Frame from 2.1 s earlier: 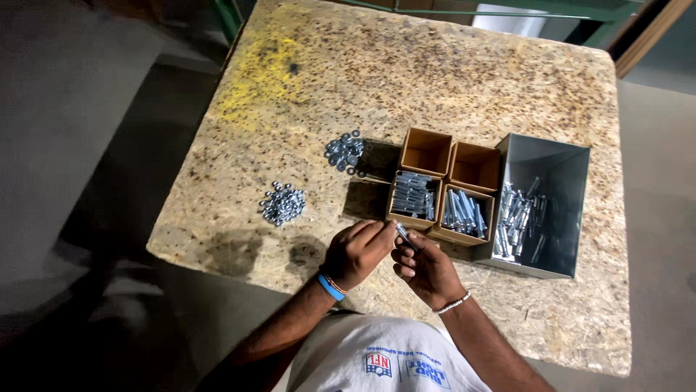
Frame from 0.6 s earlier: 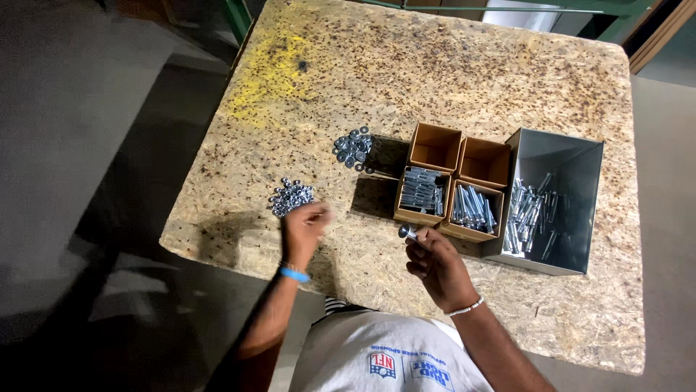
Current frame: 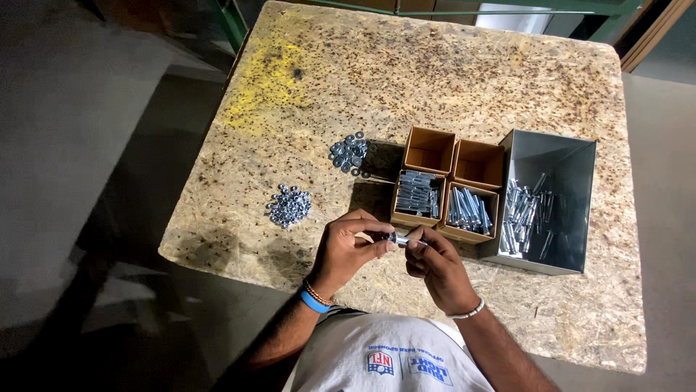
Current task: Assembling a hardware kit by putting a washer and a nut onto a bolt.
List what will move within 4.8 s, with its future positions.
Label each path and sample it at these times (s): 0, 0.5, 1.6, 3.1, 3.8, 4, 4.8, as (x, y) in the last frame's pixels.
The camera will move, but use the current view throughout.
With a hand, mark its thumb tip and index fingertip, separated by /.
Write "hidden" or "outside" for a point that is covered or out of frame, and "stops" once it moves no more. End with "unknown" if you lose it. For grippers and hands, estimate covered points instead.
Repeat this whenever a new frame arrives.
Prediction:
steel bolt with sleeve: (407, 241) (410, 239) (410, 239) (415, 238) (431, 269) (504, 222) hidden
steel washer: (394, 237) (395, 235) (394, 236) hidden (419, 254) hidden hidden
small hex nut: (388, 237) (391, 234) (390, 235) hidden (417, 251) hidden hidden
left hand: (395, 244)/(392, 227) (395, 241)/(393, 227) (393, 240)/(391, 232) (391, 231)/(398, 232) (419, 248)/(407, 259) (406, 229)/(405, 236) (383, 227)/(386, 238)
right hand: (409, 244)/(409, 247) (413, 243)/(412, 244) (414, 241)/(415, 249) (418, 242)/(418, 246) (429, 265)/(438, 287) (490, 231)/(486, 221) (494, 213)/(499, 210)

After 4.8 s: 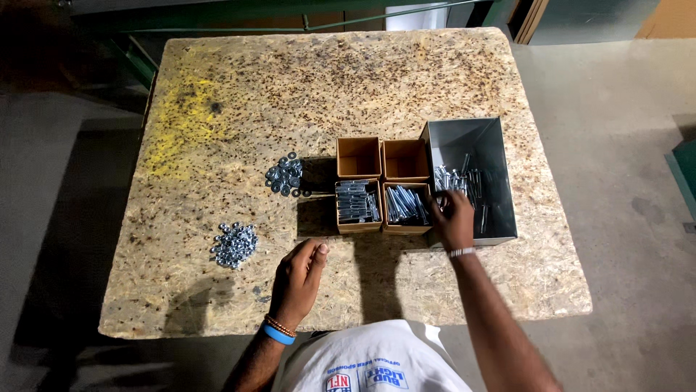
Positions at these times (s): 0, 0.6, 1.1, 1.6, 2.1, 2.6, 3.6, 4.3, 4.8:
long steel bolt: hidden hidden (438, 207) (430, 215) (424, 211) (424, 210) (370, 236) (364, 240) (384, 243)
metal anchor sleeve: hidden hidden hidden hidden hidden hidden (332, 239) (364, 240) (384, 243)
left hand: (321, 246)/(328, 255) (352, 232)/(346, 239) (378, 225)/(375, 216) (371, 224)/(377, 217) (373, 222)/(378, 231) (376, 218)/(378, 216) (317, 242)/(316, 237) (314, 206)/(311, 206) (313, 196)/(307, 192)
right hand: (431, 201)/(435, 197) (430, 218)/(433, 218) (444, 222)/(443, 221) (434, 231)/(427, 228) (429, 227)/(424, 225) (430, 226)/(422, 221) (391, 230)/(382, 235) (371, 239)/(371, 244) (393, 244)/(398, 255)

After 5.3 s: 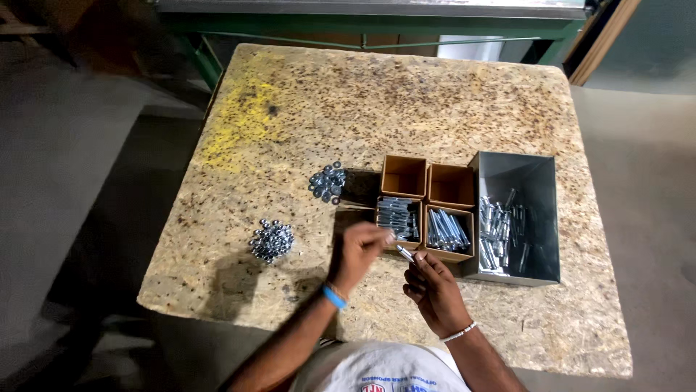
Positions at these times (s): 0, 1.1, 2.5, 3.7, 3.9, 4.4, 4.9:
long steel bolt: (408, 256) (388, 259) (403, 266) (407, 261) (407, 262) (417, 270) (473, 241)
metal anchor sleeve: (408, 256) (388, 259) (400, 266) (403, 260) (404, 261) (417, 270) (418, 271)
steel washer: (390, 236) (382, 253) (391, 263) (395, 258) (394, 258) (410, 261) (411, 264)
small hex nut: hidden hidden (387, 261) (391, 256) (391, 257) (407, 260) (408, 262)
left hand: (388, 237)/(391, 232) (281, 258)/(278, 257) (391, 267)/(390, 260) (384, 263)/(396, 252) (386, 249)/(381, 249) (399, 264)/(396, 263) (392, 258)/(387, 265)
right hand: (417, 258)/(418, 266) (397, 259)/(402, 272) (415, 269)/(403, 267) (414, 262)/(404, 260) (416, 262)/(405, 260) (413, 281)/(408, 283) (475, 240)/(470, 229)

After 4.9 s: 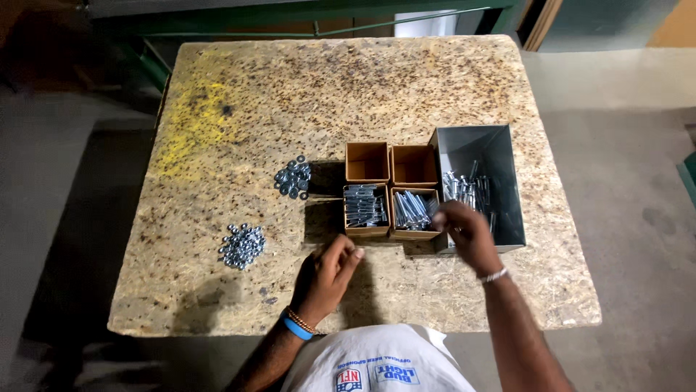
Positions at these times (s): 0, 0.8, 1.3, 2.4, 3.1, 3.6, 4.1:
long steel bolt: (440, 218) (391, 256) hidden hidden hidden hidden hidden
long steel bolt: hidden hidden hidden (439, 202) (434, 219) (388, 227) (362, 257)
metal anchor sleeve: hidden hidden hidden hidden (365, 212) (350, 239) (360, 257)
left hand: (359, 247)/(356, 254) (374, 258)/(374, 262) (362, 256)/(354, 253) (363, 230)/(359, 228) (369, 218)/(370, 211) (367, 239)/(360, 227) (354, 261)/(363, 233)
right hand: (442, 216)/(436, 206) (396, 264)/(393, 274) (464, 203)/(470, 199) (440, 205)/(446, 202) (461, 211)/(461, 209) (403, 219)/(404, 217) (360, 243)/(354, 246)

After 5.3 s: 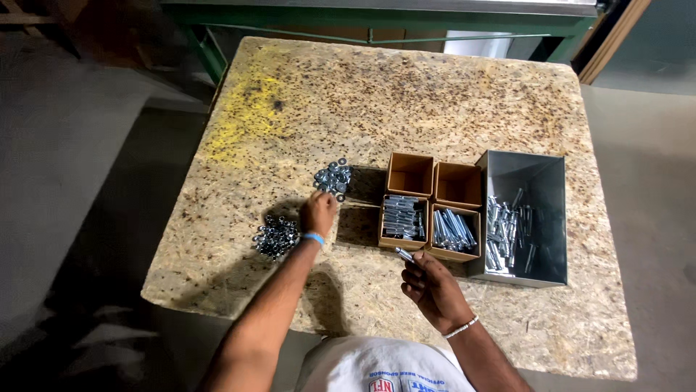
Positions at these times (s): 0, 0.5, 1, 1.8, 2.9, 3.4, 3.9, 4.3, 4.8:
long steel bolt: (408, 257) (393, 252) (396, 254) (394, 251) (404, 261) (406, 263) (408, 264) (409, 257) (411, 257)
metal anchor sleeve: (407, 256) (392, 251) (396, 254) (394, 251) (400, 261) (401, 263) (402, 262) (403, 256) (405, 255)
steel washer: hidden (383, 243) (389, 246) (387, 245) (390, 257) (389, 259) (391, 260) (392, 253) (393, 252)
left hand: (332, 201)/(332, 207) (381, 251)/(382, 241) (290, 252)/(273, 237) (267, 260)/(268, 254) (387, 255)/(391, 245) (389, 260)/(389, 254) (390, 259)/(391, 250) (392, 255)/(394, 248) (388, 249)/(390, 250)
right hand: (415, 259)/(420, 266) (401, 256)/(405, 264) (402, 254)/(407, 268) (400, 253)/(406, 263) (405, 264)/(407, 269) (404, 266)/(406, 265) (408, 264)/(409, 264) (410, 257)/(410, 260) (407, 257)/(409, 258)

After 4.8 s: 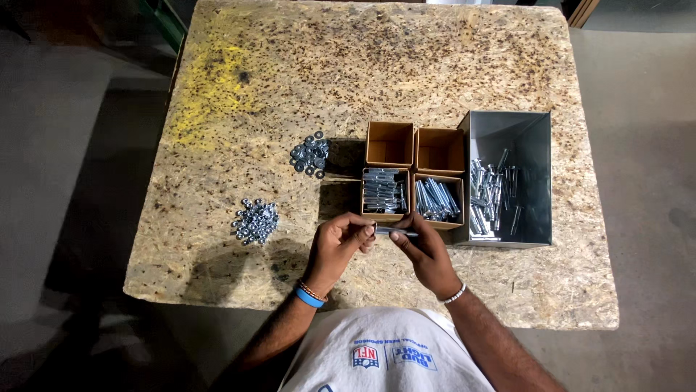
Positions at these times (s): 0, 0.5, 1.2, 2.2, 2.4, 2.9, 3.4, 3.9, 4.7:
steel washer: (375, 229) (376, 232) (375, 236) (373, 243) (376, 243) (379, 230) (376, 221) (376, 219) (381, 228)
left hand: (370, 226)/(373, 227) (375, 234)/(376, 224) (373, 237)/(375, 228) (371, 240)/(367, 252) (372, 238)/(365, 253) (375, 237)/(378, 235) (376, 227)/(374, 217) (376, 221)/(376, 211) (376, 234)/(381, 208)
right hand: (391, 233)/(392, 233) (396, 234)/(396, 234) (392, 242)/(393, 239) (391, 247)/(395, 245) (392, 247)/(395, 245) (399, 231)/(400, 231) (396, 223)/(396, 222) (391, 223)/(395, 220) (396, 230)/(400, 231)

